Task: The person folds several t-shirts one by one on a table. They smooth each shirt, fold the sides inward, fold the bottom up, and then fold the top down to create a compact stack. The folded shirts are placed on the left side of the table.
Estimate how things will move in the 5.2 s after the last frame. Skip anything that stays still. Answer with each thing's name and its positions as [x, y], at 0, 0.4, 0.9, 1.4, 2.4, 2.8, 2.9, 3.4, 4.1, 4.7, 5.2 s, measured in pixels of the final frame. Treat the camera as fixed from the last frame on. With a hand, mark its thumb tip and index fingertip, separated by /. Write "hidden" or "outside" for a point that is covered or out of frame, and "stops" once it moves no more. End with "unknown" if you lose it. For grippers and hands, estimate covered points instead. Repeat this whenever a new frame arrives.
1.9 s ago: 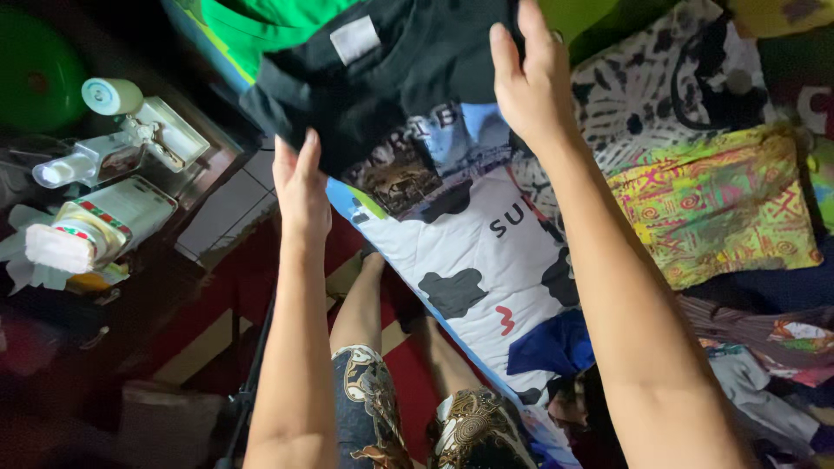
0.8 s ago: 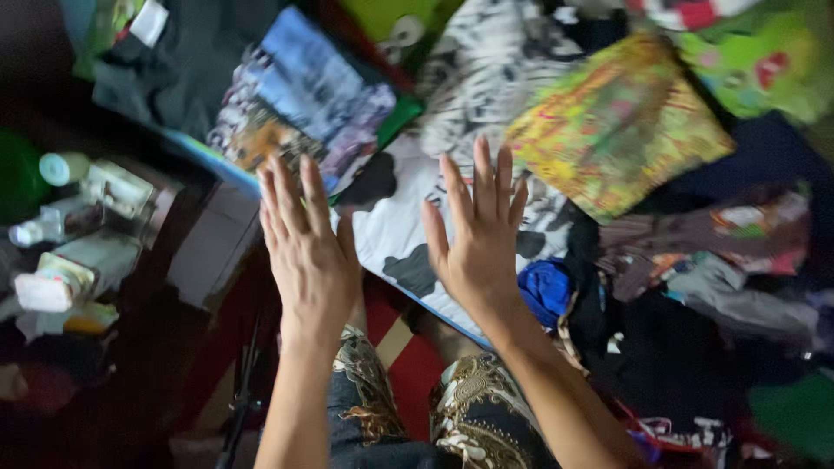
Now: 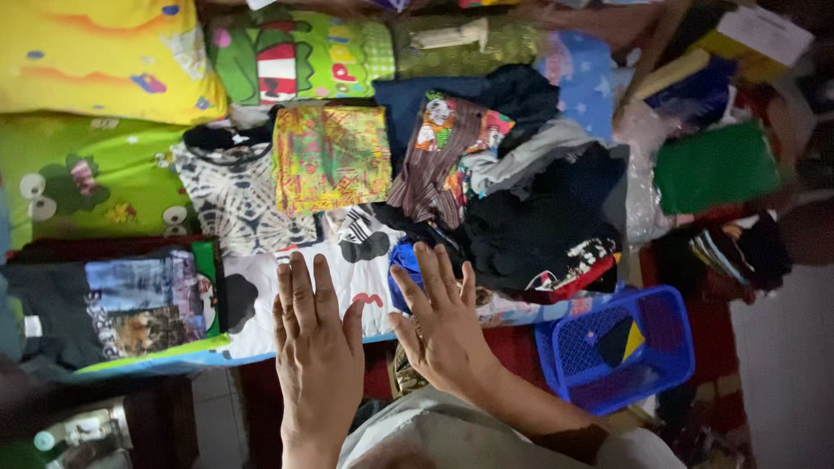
plain black t-shirt: [521, 234] [521, 234] [521, 234] [521, 234] [521, 234] [533, 231] [547, 230] [516, 295] [438, 277] [363, 291] [330, 290]
left hand: [361, 301]/[316, 259] [462, 290]/[431, 238] [524, 282]/[507, 230] [549, 257]/[538, 223] [530, 262]/[517, 222] [568, 249]/[565, 236] [589, 251]/[584, 240] [634, 362]/[635, 350] [449, 344]/[435, 321] [337, 360]/[336, 329] [279, 371]/[262, 336]
right hand: [393, 316]/[399, 267] [471, 337]/[485, 286] [533, 314]/[551, 274] [558, 264]/[570, 243] [578, 250]/[577, 227] [639, 246]/[640, 227] [662, 247]/[660, 228] [662, 359]/[640, 322] [539, 330]/[546, 307] [465, 315]/[466, 287] [418, 318]/[415, 293]

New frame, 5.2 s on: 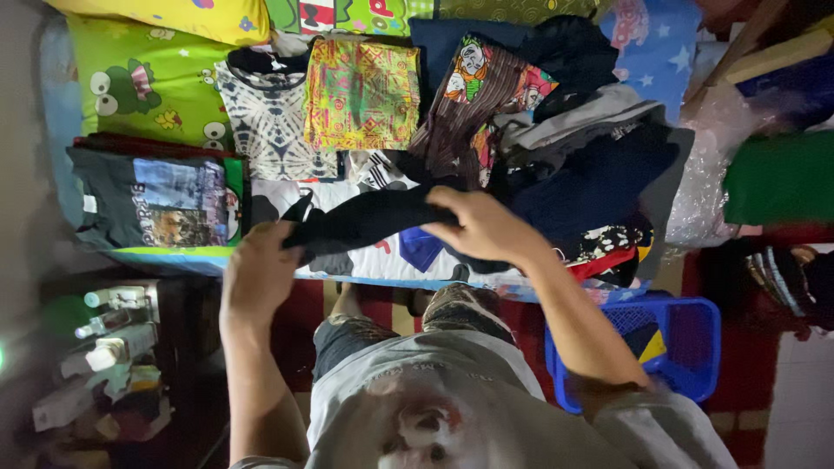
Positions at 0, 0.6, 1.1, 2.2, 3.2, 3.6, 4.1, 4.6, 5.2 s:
plain black t-shirt: [371, 218] [366, 233] [329, 218] [371, 191] [342, 95] [347, 152] [360, 198] [359, 190] [368, 176]
left hand: [306, 251]/[298, 220] [351, 238]/[352, 221] [271, 220]/[278, 206] [208, 221]/[199, 197] unknown
right hand: [427, 232]/[430, 211] [396, 262]/[397, 212] [404, 213]/[398, 195] [507, 213]/[500, 197] [530, 129]/[523, 103] [452, 232]/[451, 213] [453, 284]/[453, 269] [457, 259]/[460, 251] [457, 245]/[466, 240]

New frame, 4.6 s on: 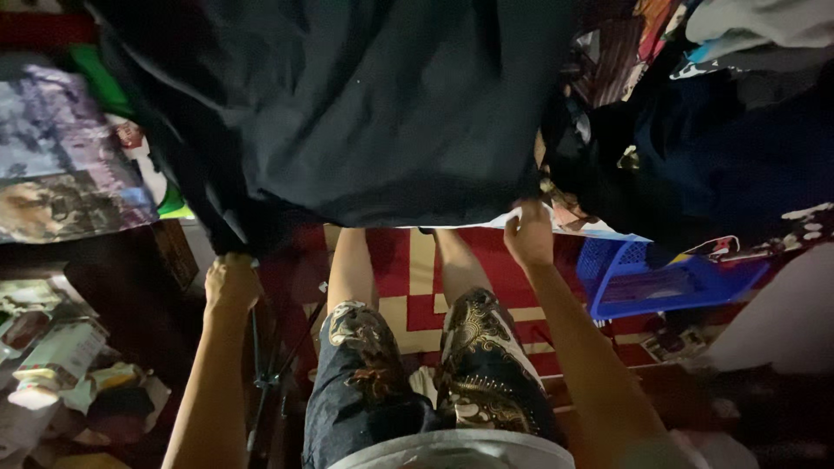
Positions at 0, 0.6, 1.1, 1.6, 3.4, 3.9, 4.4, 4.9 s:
plain black t-shirt: [345, 104] [358, 81] [353, 58] [361, 95] [360, 95] [372, 103] [385, 114] [395, 116]
left hand: [252, 270]/[246, 257] [526, 90]/[556, 60] [464, 66]/[472, 52] [457, 62]/[455, 37] [472, 63]/[487, 42] [262, 192]/[229, 193] [231, 211]/[224, 201] [269, 219]/[263, 219]
right hand: [512, 219]/[517, 207] [509, 193]/[526, 187] [512, 221]/[522, 215] [506, 226]/[518, 212] [521, 213]/[521, 213] [523, 214]/[525, 210] [540, 224]/[545, 222] [553, 227]/[551, 221]

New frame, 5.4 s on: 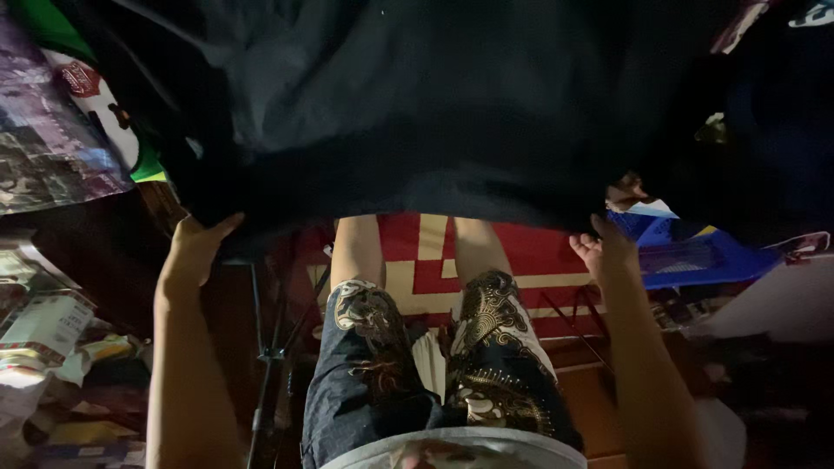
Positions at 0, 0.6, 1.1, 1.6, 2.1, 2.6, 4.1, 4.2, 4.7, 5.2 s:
plain black t-shirt: [410, 98] [419, 83] [408, 73] [413, 74] [406, 99] [410, 95] [375, 90] [379, 87] [368, 97] [387, 97]
left hand: [233, 219]/[225, 231] [155, 165]/[169, 154] [153, 133]/[168, 146] [190, 127]/[205, 132] [164, 179]/[168, 182] [198, 178]/[184, 179] [148, 172]/[141, 178] [149, 171]/[145, 184] [142, 122]/[191, 113] [182, 114]/[173, 115]
right hand: [597, 224]/[596, 218] [651, 171]/[638, 170] [598, 157]/[597, 160] [606, 159]/[600, 162] [621, 201]/[641, 209] [588, 198]/[589, 201] [252, 57]/[256, 31] [245, 64]/[243, 23] [245, 129]/[208, 114] [282, 128]/[292, 110]

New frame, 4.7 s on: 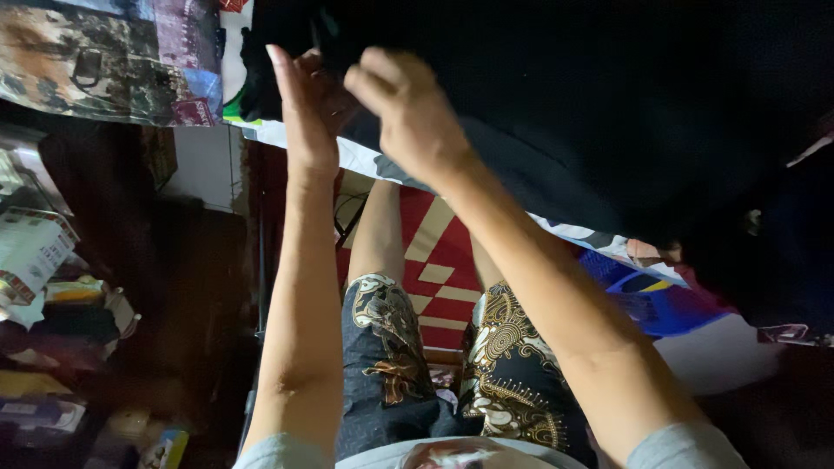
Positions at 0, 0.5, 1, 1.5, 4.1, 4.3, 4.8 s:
plain black t-shirt: [508, 104] [513, 108] [511, 112] [504, 116] [535, 27] [562, 34] [565, 88]
left hand: [284, 59]/[328, 64] [319, 62]/[304, 59] [317, 46]/[302, 42] [293, 32]/[297, 34] [521, 108]/[526, 97] [517, 108]/[518, 101] [374, 83]/[363, 88]
right hand: [384, 101]/[359, 74] [400, 107]/[417, 92] [413, 82]/[439, 83] [420, 90]/[434, 88] unknown

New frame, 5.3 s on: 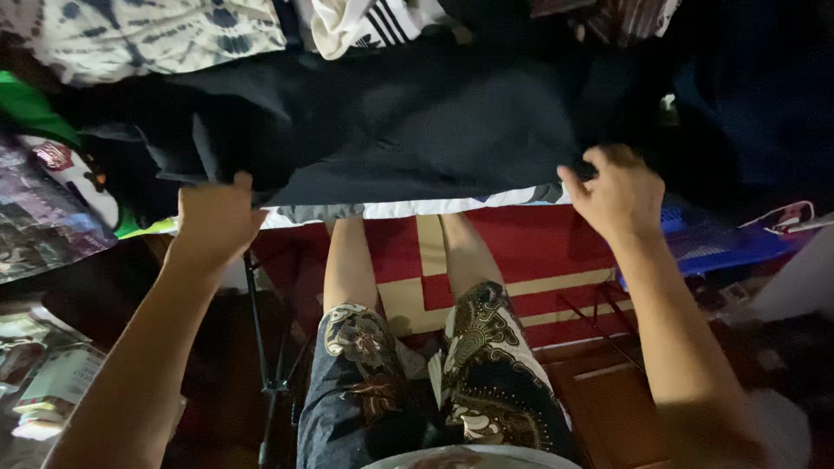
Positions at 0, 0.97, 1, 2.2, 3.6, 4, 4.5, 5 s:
plain black t-shirt: [384, 128] [395, 112] [395, 112] [346, 150] [395, 156] [394, 144] [365, 155] [358, 148]
left hand: [262, 205]/[242, 187] [213, 97]/[199, 54] [216, 96]/[201, 54] [487, 180]/[497, 161] [263, 199]/[262, 197] [257, 218]/[222, 223] [205, 130]/[203, 145] [170, 135]/[157, 139]
right hand: [570, 167]/[596, 158] [630, 39]/[646, 18] [634, 37]/[649, 18] [511, 182]/[531, 178] [626, 171]/[640, 188] [613, 177]/[655, 162] [374, 105]/[377, 80] [389, 78]/[389, 67]

